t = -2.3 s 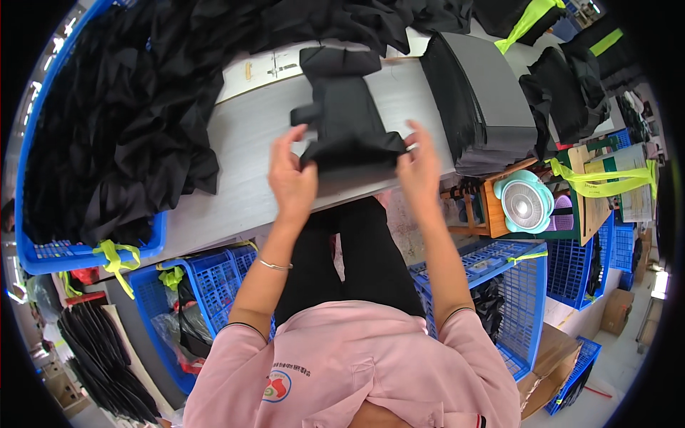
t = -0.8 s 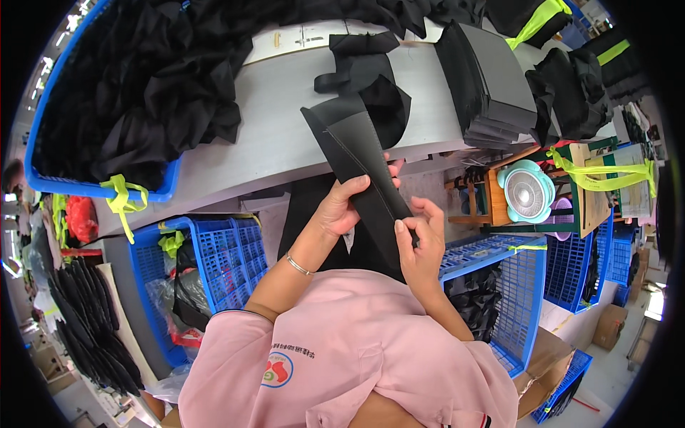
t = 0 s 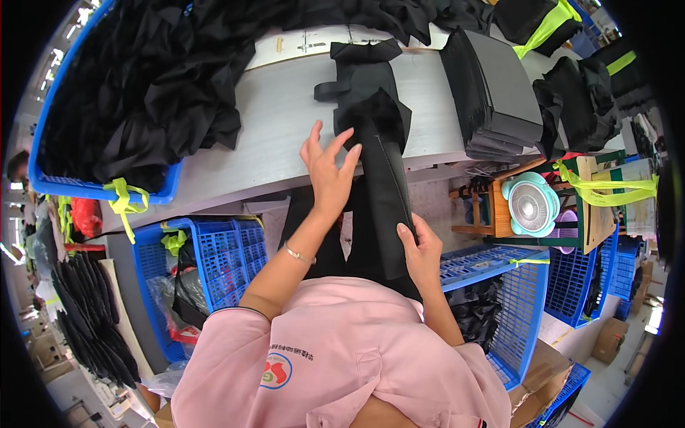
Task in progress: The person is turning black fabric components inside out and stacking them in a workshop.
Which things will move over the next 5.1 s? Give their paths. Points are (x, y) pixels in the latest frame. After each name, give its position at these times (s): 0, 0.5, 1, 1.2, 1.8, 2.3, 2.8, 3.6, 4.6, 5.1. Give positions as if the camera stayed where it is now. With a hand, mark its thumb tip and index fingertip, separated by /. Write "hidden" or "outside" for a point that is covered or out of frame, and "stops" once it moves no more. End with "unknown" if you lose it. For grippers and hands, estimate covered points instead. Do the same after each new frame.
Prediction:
black fabric pouch with loop: (366, 86) (399, 119) (411, 139) (412, 141) (404, 144) (392, 129) (383, 118) (347, 145) (332, 178) (369, 222)
left hand: (353, 149)/(344, 131) (392, 192)/(417, 182) (393, 220)/(386, 167) (385, 209)/(397, 171) (380, 217)/(395, 183) (337, 191)/(338, 172) (350, 189)/(356, 185) (344, 184)/(354, 172) (325, 193)/(332, 186) (345, 235)/(354, 217)
right hand: (401, 225)/(403, 211) (395, 172)/(395, 162) (426, 169)/(415, 157) (426, 176)/(414, 164) (418, 176)/(407, 168) (372, 169)/(374, 162) (351, 179)/(353, 157) (350, 220)/(347, 206) (355, 259)/(351, 250) (401, 222)/(394, 212)

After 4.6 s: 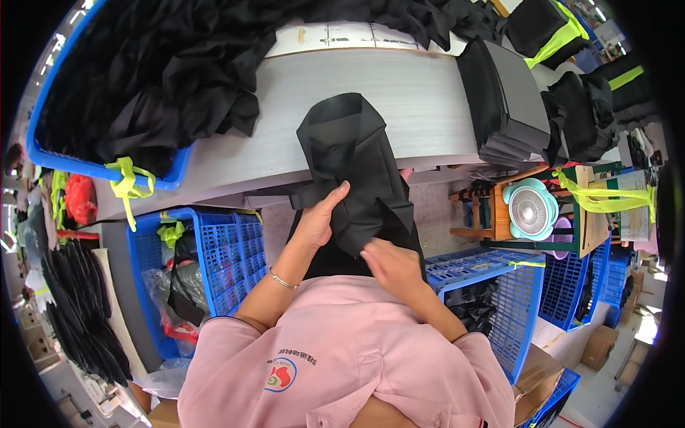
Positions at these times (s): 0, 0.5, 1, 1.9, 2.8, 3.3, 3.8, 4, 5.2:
black fabric pouch with loop: (353, 171) (389, 216) (394, 219) (504, 337) hidden hidden hidden hidden hidden
black fabric pouch with loop: hidden hidden hidden hidden hidden hidden (300, 80) (383, 116) (429, 207)
left hand: (345, 186)/(350, 180) (365, 229)/(372, 212) (366, 219)/(369, 199) (491, 388)/(518, 384) (420, 414)/(495, 377) (209, 61)/(187, 55) (347, 114)/(358, 88) (395, 166)/(404, 142) (413, 170)/(418, 143)
right hand: (372, 254)/(369, 244) (421, 218)/(413, 208) (417, 235)/(437, 210) (514, 356)/(514, 357) (434, 259)/(437, 248) (426, 250)/(426, 237) (398, 210)/(397, 195) (393, 186)/(397, 172) (424, 207)/(424, 189)

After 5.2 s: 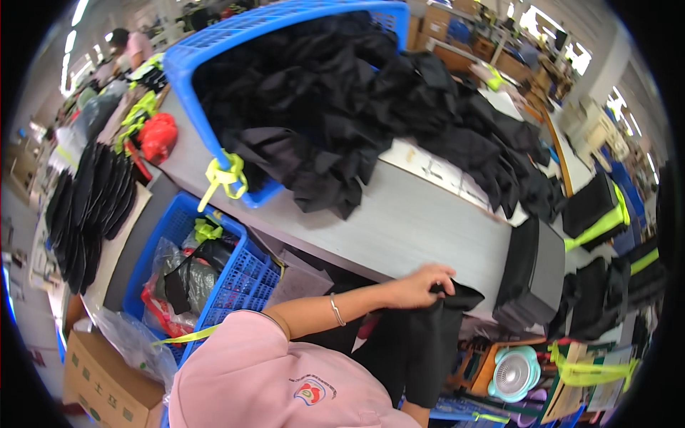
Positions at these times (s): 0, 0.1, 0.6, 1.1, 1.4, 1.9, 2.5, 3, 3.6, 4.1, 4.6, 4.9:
black fabric pouch with loop: (437, 337) (440, 341) (458, 307) (433, 300) (388, 274) (423, 327) (380, 336) (405, 346) (405, 315) (366, 293) (359, 312) (358, 315)
left hand: (439, 304)/(453, 286) (437, 312)/(461, 278) (426, 357)/(437, 346) (425, 271)/(425, 271) (398, 204)/(396, 211) (428, 320)/(424, 322) (406, 296)/(406, 303) (389, 317)/(394, 316) (401, 297)/(411, 297) (374, 294)/(387, 286) (361, 325)/(375, 307) (360, 327)/(377, 305)
right hand: (433, 335)/(439, 322) (436, 329)/(444, 315) (439, 299)/(440, 284) (397, 307)/(407, 293) (386, 366)/(394, 332) (425, 329)/(454, 316) (437, 330)/(419, 334) (378, 310)/(369, 316) (338, 327)/(331, 332) (408, 327)/(414, 320) (418, 307)/(427, 302) (403, 313)/(408, 306)

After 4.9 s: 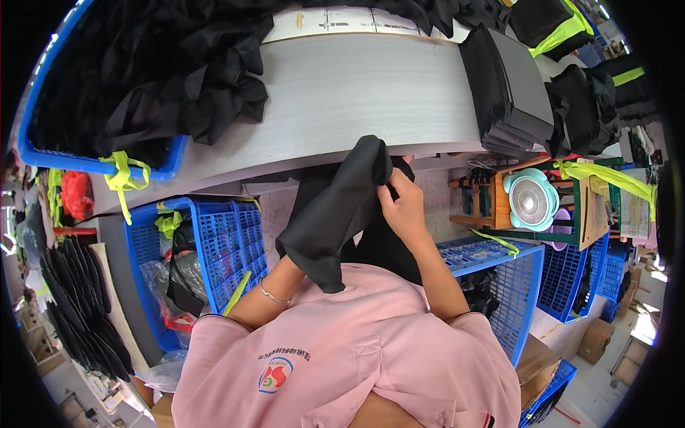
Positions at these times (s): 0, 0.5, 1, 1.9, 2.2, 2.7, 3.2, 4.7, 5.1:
black fabric pouch with loop: (334, 212) (331, 200) (353, 199) (360, 175) (344, 158) (394, 80) (418, 84) (395, 86) (391, 79)
left hand: (341, 226)/(345, 191) (317, 202)/(325, 174) (347, 216)/(352, 185) (373, 191)/(377, 158) (309, 162)/(330, 152) (337, 147)/(340, 134) (374, 122)/(378, 104) (366, 103)/(377, 94) (385, 84)/(382, 79)
right hand: (381, 184)/(382, 174) (415, 185)/(405, 185) (403, 190)/(404, 184) (407, 159)/(419, 124) (410, 184)/(408, 172) (454, 73)/(456, 69) (399, 121)/(406, 118) (433, 121)/(438, 109) (494, 92)/(507, 87)

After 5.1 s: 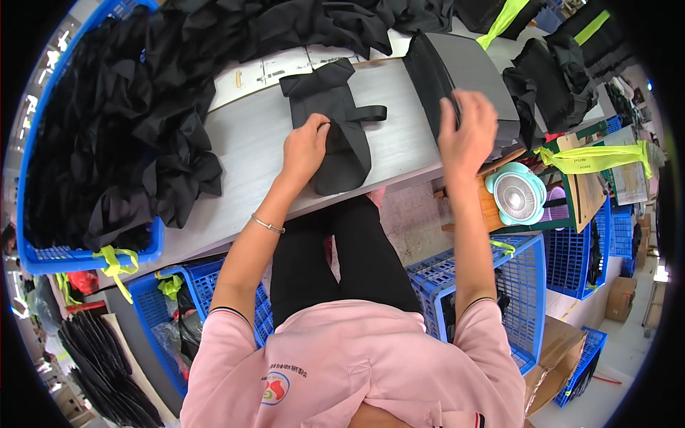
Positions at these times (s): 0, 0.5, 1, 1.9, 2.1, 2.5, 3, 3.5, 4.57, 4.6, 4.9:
black fabric pouch with loop: (332, 123) (324, 127) (324, 127) (324, 127) (328, 122) (365, 151) (377, 166) (375, 176) (348, 159) (344, 159) (338, 153)
dark gray insert sheet: (474, 75) (468, 76) (346, 228) (363, 231) (363, 226) hidden hidden hidden hidden hidden hidden
left hand: (329, 127)/(326, 123) (369, 186)/(375, 170) (329, 228)/(374, 203) (333, 201)/(320, 181) (314, 172)/(313, 152) (378, 222)/(395, 215) (352, 245)/(336, 203) (349, 234)/(360, 206) (323, 225)/(315, 201) (322, 225)/(313, 202) (319, 220)/(322, 206)
right hand: (442, 106)/(455, 96) (459, 99)/(465, 102) (371, 273)/(372, 274) (385, 252)/(383, 236) (385, 248)/(386, 230) (374, 206)/(375, 196) (391, 194)/(387, 180) (399, 201)/(391, 187) (354, 194)/(359, 178) (350, 197)/(353, 181) (343, 212)/(341, 190)

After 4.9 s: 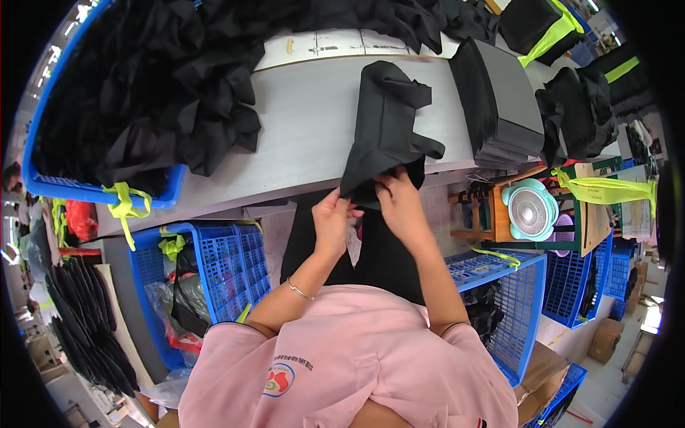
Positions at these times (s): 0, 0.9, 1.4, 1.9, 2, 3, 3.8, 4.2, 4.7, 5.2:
black fabric pouch with loop: (387, 128) (409, 134) (367, 182) (376, 219) (384, 223) (397, 235) (421, 249) (410, 223) (507, 325) hidden
left hand: (349, 194)/(354, 182) (376, 209)/(383, 212) (351, 188)/(361, 186) (355, 212)/(366, 211) (357, 215)/(366, 208) (361, 220)/(364, 206) (376, 210)/(376, 195) (377, 193)/(388, 188) (408, 234)/(411, 221) (338, 201)/(343, 194)
right hand: (377, 189)/(378, 168) (370, 194)/(373, 182) (360, 251)/(356, 237) (402, 220)/(395, 212) (404, 219)/(400, 206) (403, 246)/(401, 238) (419, 278)/(434, 258) (452, 284)/(469, 275) (475, 345)/(482, 341) (480, 310)/(487, 308)

